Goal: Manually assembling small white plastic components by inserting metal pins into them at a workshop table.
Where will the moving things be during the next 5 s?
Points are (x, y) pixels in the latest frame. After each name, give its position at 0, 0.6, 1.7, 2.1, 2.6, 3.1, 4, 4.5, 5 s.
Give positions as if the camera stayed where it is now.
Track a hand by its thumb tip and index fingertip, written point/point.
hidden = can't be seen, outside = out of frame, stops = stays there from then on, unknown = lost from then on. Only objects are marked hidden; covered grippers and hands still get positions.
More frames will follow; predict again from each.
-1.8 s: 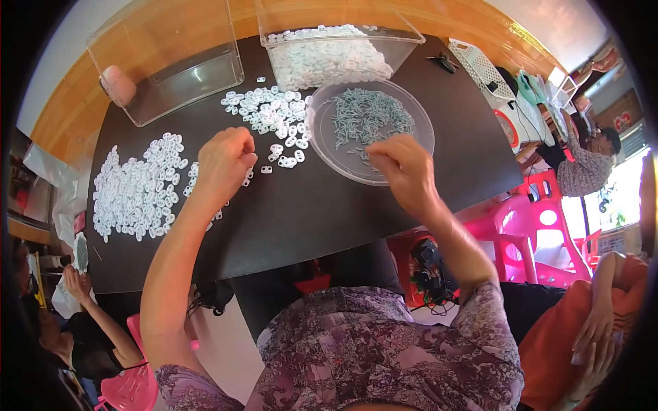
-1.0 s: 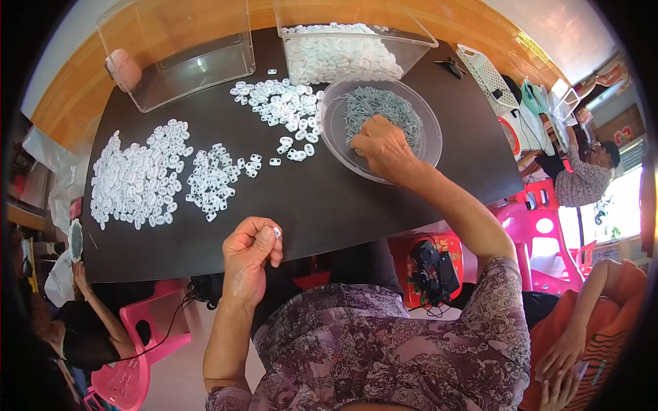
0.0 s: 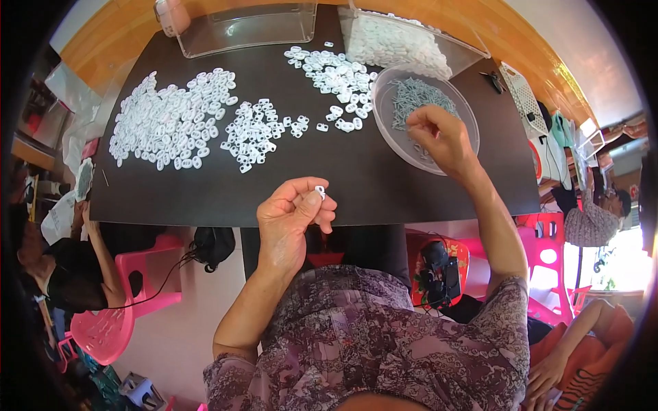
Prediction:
small white rectangular two-hole plate: (320, 192) (322, 200) (314, 204) (308, 200) (305, 197) stops
small grey metal pin: hidden (329, 202) hidden hidden hidden hidden (312, 193) stops
white oval plastic shell: (347, 126) (347, 126) (347, 126) (347, 126) (347, 126) (347, 126) (336, 136) (330, 142) (332, 145)
left hand: (316, 190)/(322, 185) (320, 198)/(325, 196) (316, 204)/(320, 202) (308, 200)/(314, 199) (304, 195)/(311, 195) (305, 196)/(312, 196) (302, 193)/(309, 191) (298, 194)/(305, 192) (298, 196)/(303, 192)
right hand: (412, 133)/(413, 125) (338, 201)/(338, 196) (324, 204)/(325, 196) (320, 198)/(319, 190) (321, 195)/(318, 189) (323, 193)/(319, 192) (359, 127)/(355, 126) (355, 139)/(347, 132) (339, 146)/(335, 139)

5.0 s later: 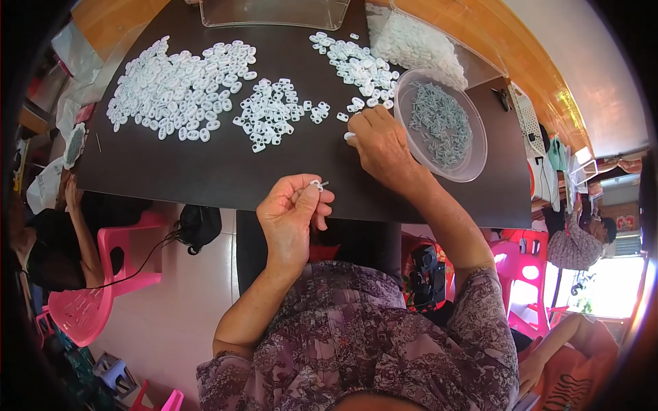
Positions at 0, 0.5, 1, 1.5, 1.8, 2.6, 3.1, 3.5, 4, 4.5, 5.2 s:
white oval plastic shell: (350, 136) (343, 155) (334, 173) (336, 177) (337, 178) (325, 183) (322, 185) stops
right hand: (355, 137)/(354, 130) (349, 151)/(344, 149) (341, 167)/(331, 173) (343, 175)/(336, 172) (340, 174)/(335, 173) (334, 178)/(326, 172) (329, 180)/(324, 176) (327, 179)/(320, 172) (325, 180)/(319, 175) (327, 183)/(318, 177) (331, 191)/(320, 176)

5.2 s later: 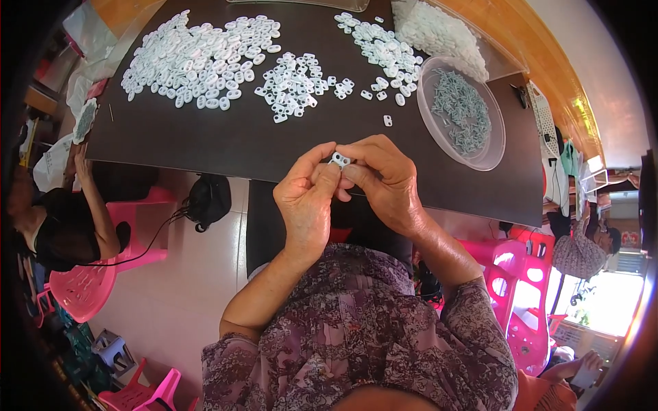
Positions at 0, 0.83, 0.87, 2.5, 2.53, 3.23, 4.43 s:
small white rectangular two-hole plate: hidden hidden hidden (342, 183) (341, 183) (341, 183) (339, 166)
white oval plastic shell: (340, 159) (346, 161) (345, 162) (340, 171) (340, 171) (343, 165) (356, 140)
left hand: (333, 165)/(335, 145) (333, 160)/(339, 149) (333, 161)/(339, 150) (339, 179)/(333, 156) (338, 179)/(332, 156) (336, 179)/(335, 158) (336, 153)/(340, 148)
right hand: (352, 168)/(343, 152) (354, 172)/(351, 152) (354, 172)/(351, 153) (353, 175)/(345, 163) (352, 175)/(345, 164) (353, 170)/(346, 158) (365, 143)/(359, 133)

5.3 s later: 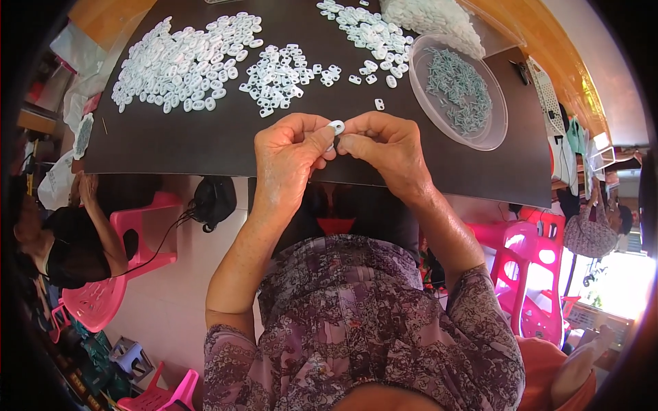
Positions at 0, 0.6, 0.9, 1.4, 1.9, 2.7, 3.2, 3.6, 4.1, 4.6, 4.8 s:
small white rectangular two-hole plate: (330, 149) (329, 149) (328, 147) (327, 143) (326, 140) (330, 145) (332, 147) (332, 143) (325, 143) (317, 135) (315, 138)
white oval plastic shell: (335, 127) (333, 128) (333, 128) (326, 123) (336, 121) (351, 122) (347, 120) (341, 129) (339, 133) (331, 124) (328, 125)
left hand: (336, 125)/(334, 127) (330, 128)/(331, 130) (330, 129)/(331, 131) (329, 126)/(323, 133) (334, 120)/(332, 125) (328, 125)/(330, 123) (335, 129)/(338, 129) (335, 123)/(335, 128) (330, 124)/(329, 132) (326, 117)/(328, 129) (323, 119)/(326, 131)
right hand: (347, 140)/(342, 134) (340, 139)/(336, 135) (342, 137)/(337, 135) (356, 131)/(349, 121) (362, 132)/(356, 122) (359, 119)/(361, 113) (359, 120)/(352, 118) (350, 120)/(351, 127) (344, 119)/(347, 131) (350, 120)/(350, 134) (350, 127)/(350, 137)

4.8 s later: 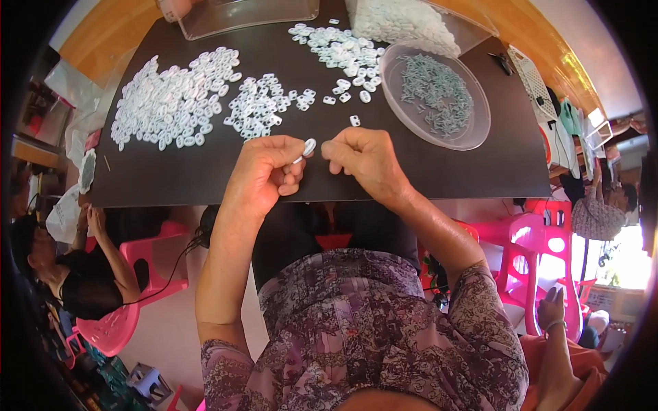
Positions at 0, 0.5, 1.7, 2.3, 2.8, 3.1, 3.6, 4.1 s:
small white rectangular two-hole plate: (297, 160) (298, 159) (308, 165) (300, 167) (314, 165) stops
white oval plastic shell: (308, 147) (310, 147) (320, 147) (334, 138) (329, 145) (322, 147) (331, 131) (319, 148)
left hand: (303, 142)/(307, 153) (302, 141)/(309, 155) (313, 142)/(314, 150) (303, 142)/(306, 137) (318, 142)/(321, 144) (320, 142)/(320, 149) (312, 144)/(316, 150) (311, 143)/(315, 149)
right hand: (329, 146)/(331, 155) (330, 151)/(322, 134) (331, 144)/(327, 144) (345, 130)/(348, 131) (337, 134)/(345, 142) (328, 139)/(335, 146) (342, 124)/(339, 131) (329, 153)/(326, 149)

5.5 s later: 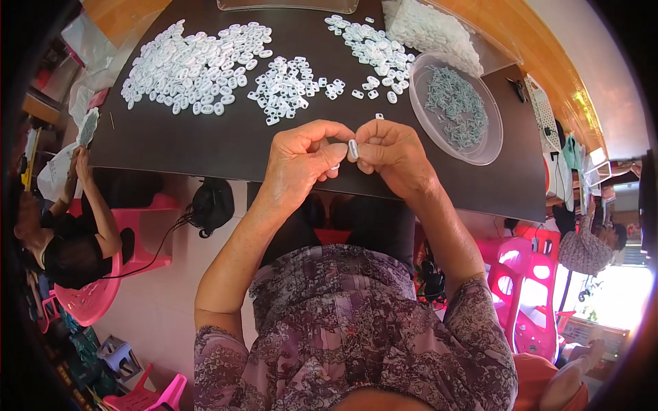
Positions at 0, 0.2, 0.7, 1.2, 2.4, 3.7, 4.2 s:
small white rectangular two-hole plate: (335, 167) (334, 167) (281, 185) (229, 204) (155, 233) (203, 213) (216, 213)
white oval plastic shell: (353, 149) (347, 154) (345, 156) (232, 179) (150, 214) (203, 189) (218, 189)
thin wooden toothpick: (112, 120) (112, 120) (112, 120) (112, 120) (122, 148) (199, 203) hidden
left hand: (345, 146)/(350, 138) (342, 145)/(345, 145) (342, 157)/(336, 157) (234, 182)/(236, 184) (145, 215)/(155, 215) (192, 187)/(210, 197) (208, 188)/(219, 199)
right hand: (357, 148)/(356, 141) (355, 154)/(354, 147) (354, 148)/(354, 139) (210, 117)/(209, 115) (135, 144)/(138, 139) (242, 195)/(221, 191) (248, 194)/(231, 192)

